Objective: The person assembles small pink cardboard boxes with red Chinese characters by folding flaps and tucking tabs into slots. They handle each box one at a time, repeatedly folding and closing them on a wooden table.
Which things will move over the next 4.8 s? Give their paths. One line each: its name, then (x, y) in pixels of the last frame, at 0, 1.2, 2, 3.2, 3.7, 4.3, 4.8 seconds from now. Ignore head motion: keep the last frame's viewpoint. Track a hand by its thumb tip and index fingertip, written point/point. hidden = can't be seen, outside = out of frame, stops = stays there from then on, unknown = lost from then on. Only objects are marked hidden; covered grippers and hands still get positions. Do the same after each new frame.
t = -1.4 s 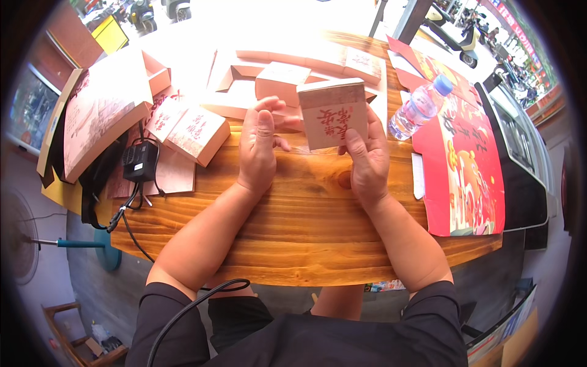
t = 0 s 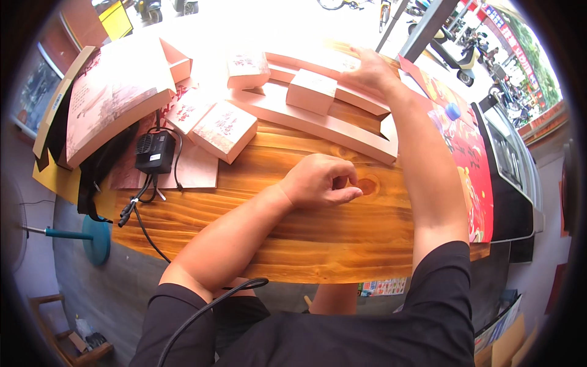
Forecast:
small pink box with red characters: (248, 69) (248, 69) (248, 69) (289, 76) stops
small pink box with red characters: hidden (359, 57) (381, 115) (372, 120) (355, 125) (336, 141) (334, 146)
left hand: (357, 193)/(350, 183) (353, 168)/(350, 156) (324, 109)/(317, 90) (281, 77)/(269, 60) (348, 161)/(328, 106) (318, 135)/(318, 111) (323, 139)/(322, 118)
right hand: (345, 71)/(355, 47) (367, 77)/(373, 39) (378, 141)/(394, 112) (371, 140)/(392, 108) (347, 160)/(377, 115) (356, 157)/(360, 123) (349, 167)/(357, 123)

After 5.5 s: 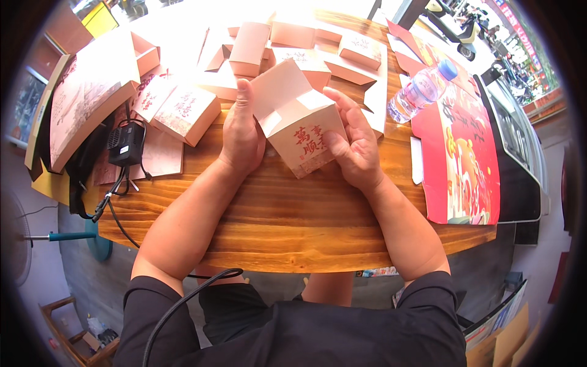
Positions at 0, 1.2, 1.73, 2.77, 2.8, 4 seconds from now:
small pink box with red characters: (304, 130) (303, 102) (302, 94) (310, 103) stops
left hand: (236, 80)/(280, 76) (280, 114)/(270, 72) (280, 103)/(267, 75) (282, 114)/(279, 85) (282, 115)/(279, 85) (282, 103)/(281, 81)
right hand: (321, 134)/(327, 90) (323, 126)/(329, 102) (335, 119)/(342, 105) (314, 134)/(328, 108) (315, 134)/(329, 107) (344, 122)/(330, 96)

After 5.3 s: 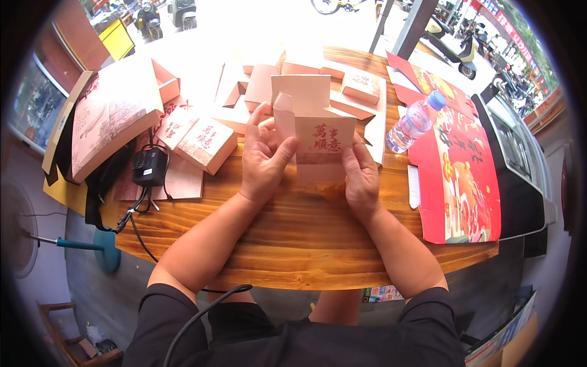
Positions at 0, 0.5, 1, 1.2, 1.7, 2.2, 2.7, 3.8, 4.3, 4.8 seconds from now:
small pink box with red characters: (319, 139) (315, 147) (314, 167) (313, 165) (317, 168) (321, 169) (316, 170) (314, 168) (333, 157) (318, 153)
left hand: (294, 138)/(267, 105) (296, 144)/(284, 106) (292, 147)/(302, 143) (292, 143)/(299, 139) (300, 151)/(295, 120) (306, 160)/(303, 125) (303, 155)/(305, 122) (295, 146)/(304, 138) (306, 173)/(309, 122) (297, 153)/(302, 125)
right hand: (346, 148)/(339, 124) (334, 159)/(345, 119) (339, 152)/(342, 141) (339, 152)/(345, 142) (345, 148)/(344, 143) (349, 149)/(353, 146) (344, 154)/(348, 149) (328, 165)/(331, 146) (356, 143)/(347, 130) (368, 155)/(341, 123)

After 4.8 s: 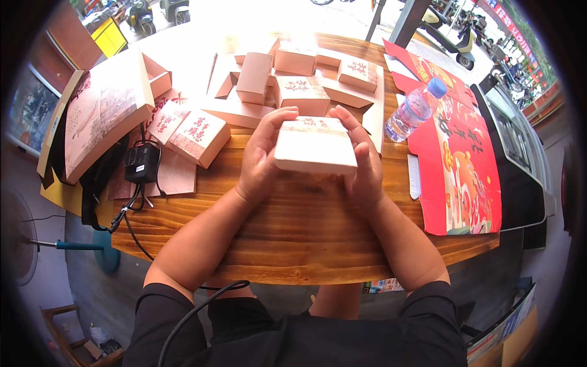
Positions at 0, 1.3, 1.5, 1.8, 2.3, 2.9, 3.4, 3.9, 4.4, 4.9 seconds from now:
small pink box with red characters: (314, 142) (312, 151) (311, 151) (311, 150) (311, 150) (310, 147) (322, 127) (309, 129) (314, 127) (314, 127)
left hand: (291, 143)/(297, 114) (294, 150)/(297, 131) (294, 152)/(298, 131) (295, 155)/(299, 132) (295, 150)/(298, 135) (307, 156)/(293, 112) (312, 163)/(295, 107) (285, 140)/(275, 104) (285, 132)/(284, 108) (287, 134)/(284, 109)
right hand: (366, 143)/(337, 111) (331, 152)/(332, 137) (331, 152)/(332, 138) (330, 152)/(332, 139) (329, 154)/(330, 142) (335, 145)/(334, 133) (368, 124)/(351, 124) (338, 143)/(335, 116) (329, 152)/(336, 114) (330, 150)/(333, 116)

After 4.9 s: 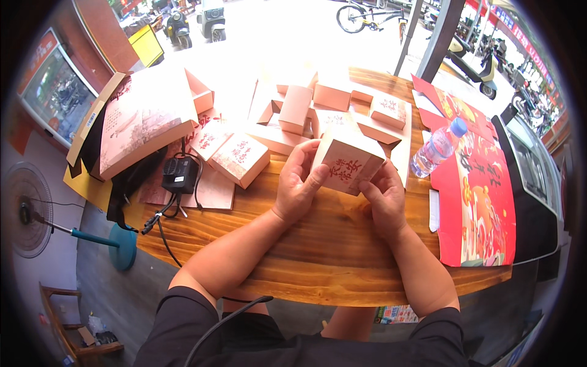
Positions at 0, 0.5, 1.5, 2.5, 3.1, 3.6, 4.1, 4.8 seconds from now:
small pink box with red characters: (349, 161) (349, 160) (347, 159) (345, 155) (328, 144) (325, 142) (325, 142) (331, 147)
left hand: (325, 165)/(323, 142) (327, 168)/(320, 141) (336, 180)/(330, 154) (324, 167)/(319, 150) (302, 161)/(306, 149) (304, 160)/(305, 147) (306, 163)/(306, 146) (314, 167)/(310, 148)
right hand: (361, 183)/(366, 152) (364, 183)/(370, 150) (368, 175)/(366, 157) (378, 170)/(373, 156) (376, 167)/(393, 141) (364, 172)/(367, 150) (371, 170)/(371, 150) (361, 172)/(372, 140)

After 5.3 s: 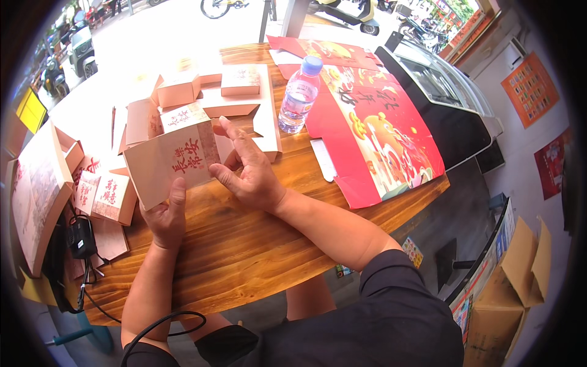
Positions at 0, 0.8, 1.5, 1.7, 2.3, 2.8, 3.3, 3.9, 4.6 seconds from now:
small pink box with red characters: (182, 156) (188, 168) (197, 151) (199, 150) (179, 168) (188, 156) (197, 163) (199, 169) (204, 181)
left hand: (176, 181)/(169, 168) (165, 186)/(162, 171) (162, 169)/(144, 149) (162, 167)/(140, 148) (139, 188)/(158, 152) (168, 173)/(174, 154) (173, 165)/(160, 146) (182, 170)/(168, 141) (182, 172)/(176, 158)
right hand: (214, 169)/(225, 118) (215, 164)/(224, 137) (229, 149)/(230, 154) (230, 149)/(232, 156) (203, 219)/(191, 177) (211, 175)/(210, 150) (235, 150)/(226, 125) (221, 170)/(218, 136) (223, 159)/(228, 145)

